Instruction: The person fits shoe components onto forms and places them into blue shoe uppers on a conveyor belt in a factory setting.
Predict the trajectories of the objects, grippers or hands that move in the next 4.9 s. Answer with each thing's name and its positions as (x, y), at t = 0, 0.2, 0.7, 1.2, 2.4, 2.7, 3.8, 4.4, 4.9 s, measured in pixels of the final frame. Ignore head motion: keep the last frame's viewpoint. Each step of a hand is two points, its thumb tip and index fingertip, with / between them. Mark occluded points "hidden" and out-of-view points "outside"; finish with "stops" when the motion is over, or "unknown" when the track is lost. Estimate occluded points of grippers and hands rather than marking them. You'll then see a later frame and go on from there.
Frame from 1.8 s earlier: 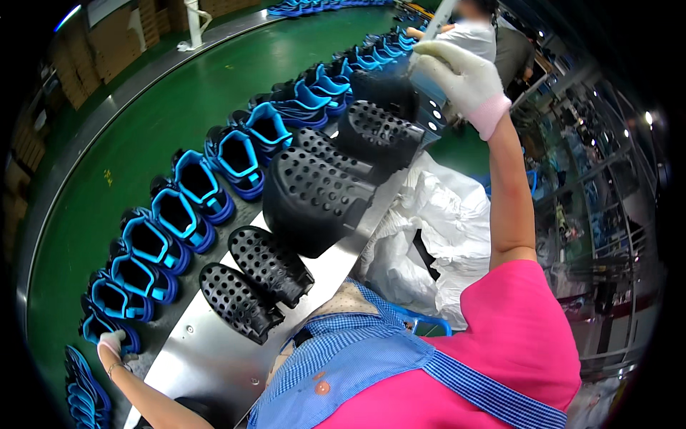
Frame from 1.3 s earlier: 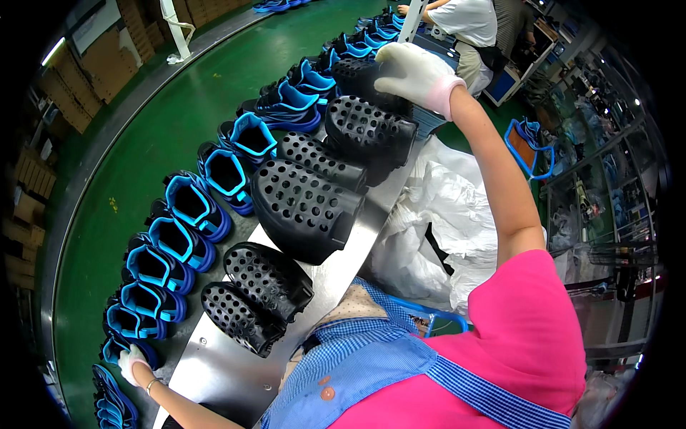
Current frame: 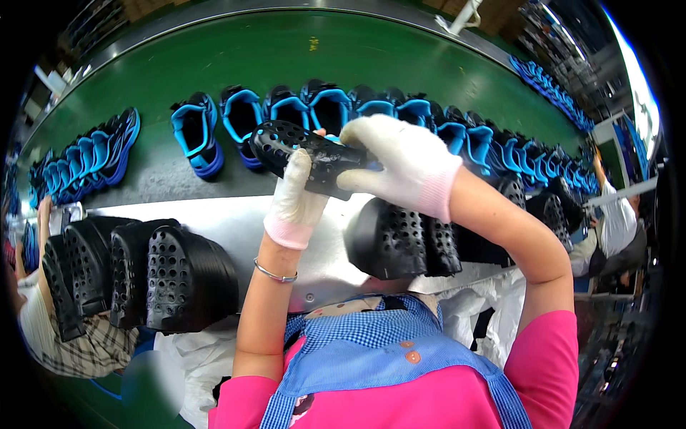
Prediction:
black perforated shoe insert: (311, 158) (286, 149) (272, 137) (249, 122) hidden hidden hidden hidden hidden
black perforated shoe insert: (553, 214) (553, 214) (553, 214) (553, 214) (553, 214) (553, 214) (555, 227) (499, 187) (303, 180)
blue and black sneaker: (243, 123) (243, 123) (243, 123) (235, 116) (211, 120) stops
blue and black sneaker: (287, 110) (287, 110) (287, 110) (287, 110) (279, 133) (271, 138) (255, 135) (267, 119) (267, 119)
left hand: (289, 151)/(325, 135) (270, 143)/(289, 136) (251, 126)/(285, 138) (257, 146)/(235, 137) (269, 147)/(253, 139) (261, 144)/(250, 134) (240, 151)/(238, 146) (286, 134)/(293, 119) (271, 156)/(287, 146)
right hand: (346, 180)/(355, 147) (309, 169)/(333, 151) (276, 146)/(305, 143) (247, 116)/(274, 107) (328, 94)/(332, 92) (546, 147)/(542, 142) (559, 259)/(568, 242) (525, 236)/(536, 207) (331, 205)/(334, 169)

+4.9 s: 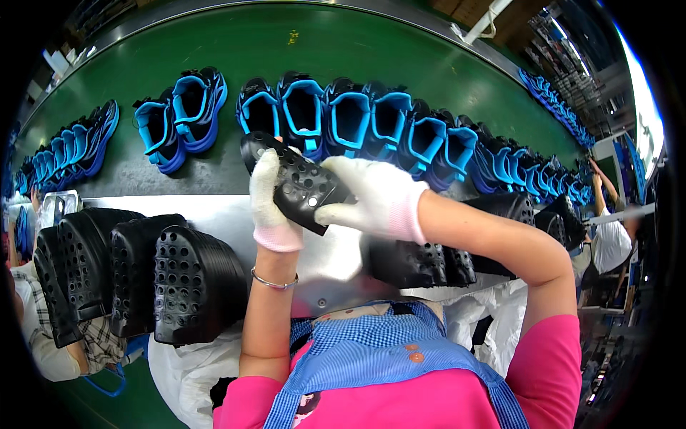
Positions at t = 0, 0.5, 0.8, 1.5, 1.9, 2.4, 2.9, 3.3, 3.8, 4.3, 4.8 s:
black perforated shoe insert: (295, 182) (265, 157) (268, 125) hidden hidden hidden hidden hidden hidden hidden hidden
blue and black sneaker: (258, 110) (258, 110) (255, 116) (258, 114) (253, 118) (255, 114) (258, 125) (241, 121) (238, 128) (236, 126) (222, 126)
left hand: (258, 155)/(278, 143) (231, 132)/(252, 129) (275, 151)/(256, 137) (281, 146)/(260, 138) (282, 148)/(264, 140) (280, 147)/(263, 141) (278, 155)/(262, 148) (278, 182)/(269, 175) (268, 158)/(258, 155) (269, 150)/(265, 147) (282, 107)/(264, 118)
right hand: (326, 215)/(331, 172) (278, 169)/(302, 158) (281, 124)/(307, 124) (262, 121)/(273, 123) (276, 120)/(271, 112) (267, 113)/(271, 109) (341, 145)/(354, 140) (423, 182)/(430, 175) (434, 209)/(437, 201) (464, 227)/(467, 221) (435, 204)/(438, 194)

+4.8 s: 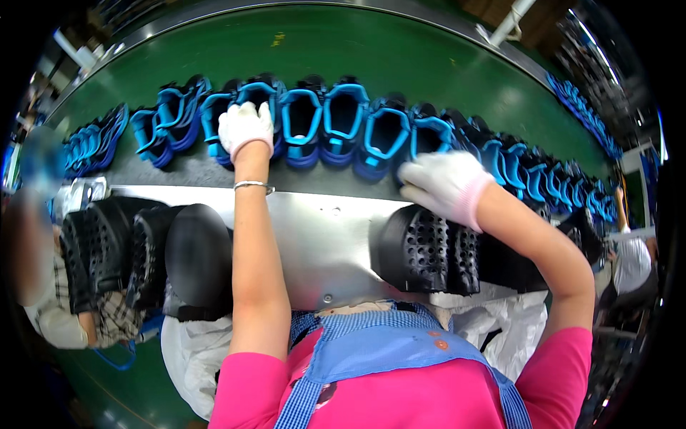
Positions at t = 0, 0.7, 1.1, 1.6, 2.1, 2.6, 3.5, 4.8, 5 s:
black perforated shoe insert: hidden hidden (594, 238) (585, 230) (588, 238) (459, 182) (314, 144) hidden hidden
blue and black sneaker: (220, 123) (282, 121) (274, 128) (214, 120) stops
blue and black sneaker: (260, 107) (260, 107) (260, 107) (303, 135) (308, 137) (306, 149) (281, 133) stops
blue and black sneaker: (302, 120) (388, 119) (340, 127) (340, 127) (340, 127) (340, 127) (340, 127) hidden hidden
left hand: (264, 102)/(251, 114) (337, 136)/(319, 140) (328, 128)/(301, 129) (306, 142)/(298, 132) (312, 155)/(310, 145) (399, 180)/(399, 145) (314, 168)/(292, 157) (314, 166)/(292, 157) (313, 176)/(306, 170)
right hand: (409, 191)/(415, 181) (400, 154)/(396, 149) (604, 224)/(605, 216) (584, 241)/(596, 236) (592, 253)/(603, 247) (479, 213)/(498, 173) (323, 146)/(354, 143) (302, 137)/(303, 137) (284, 130)/(292, 131)

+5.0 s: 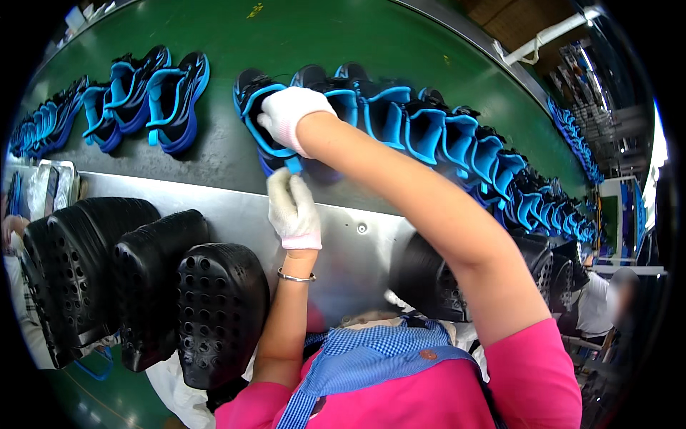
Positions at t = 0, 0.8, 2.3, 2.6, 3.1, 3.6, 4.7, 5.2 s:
black perforated shoe insert: hidden (586, 262) (561, 249) (436, 229) (355, 205) (337, 123) hidden hidden
blue and black sneaker: (265, 118) (234, 86) stops
blue and black sneaker: hidden (296, 119) (331, 132) (331, 132) (331, 132) (320, 116) (315, 118) (310, 110)
left hand: (296, 178)/(287, 169) (289, 130)/(269, 122) (413, 178)/(373, 124) (425, 218)/(424, 166) (308, 163)/(330, 165) (337, 168)/(316, 144) (339, 169)/(311, 147) (345, 170)/(314, 149)
right hand: (265, 120)/(274, 121) (588, 286)/(587, 282) (567, 298)/(586, 272) (481, 277)/(488, 234) (376, 238)/(399, 217) (351, 120)/(371, 120) (328, 124)/(325, 114) (324, 114)/(320, 107)

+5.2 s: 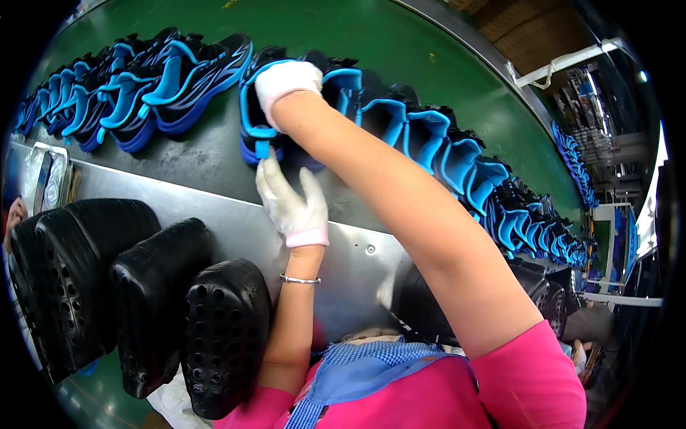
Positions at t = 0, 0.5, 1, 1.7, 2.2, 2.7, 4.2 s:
blue and black sneaker: (263, 107) (246, 108) (309, 104) (228, 89) stops
blue and black sneaker: hidden (311, 101) (329, 125) (329, 125) (329, 125) (327, 128) (314, 113)
left hand: (303, 172)/(268, 150) (317, 144)/(294, 120) (344, 159)/(328, 144) (326, 185)/(311, 157) (342, 189)/(332, 169) (355, 187)/(349, 162) (343, 174)/(324, 157)
right hand: (280, 111)/(278, 103) (353, 179)/(358, 155) (454, 220)/(453, 201) (560, 293)/(571, 283) unknown

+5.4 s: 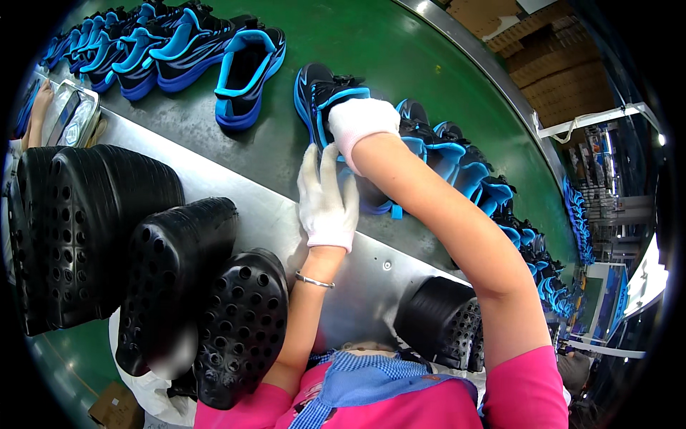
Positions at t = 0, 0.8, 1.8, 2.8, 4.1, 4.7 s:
black perforated shoe insert: hidden hidden (546, 341) (536, 340) (461, 271) (382, 209)
blue and black sneaker: (327, 107) (314, 110) (367, 150) (274, 80) stops
left hand: (349, 179)/(329, 148) (342, 176)/(312, 151) (383, 172)/(367, 154) (339, 159)/(326, 143) (465, 234)/(478, 220) (377, 164)/(391, 177)
right hand: (347, 142)/(345, 133) (326, 129)/(331, 124) (430, 212)/(432, 192) (530, 365)/(542, 351) (497, 324)/(512, 293) (409, 247)/(424, 228)

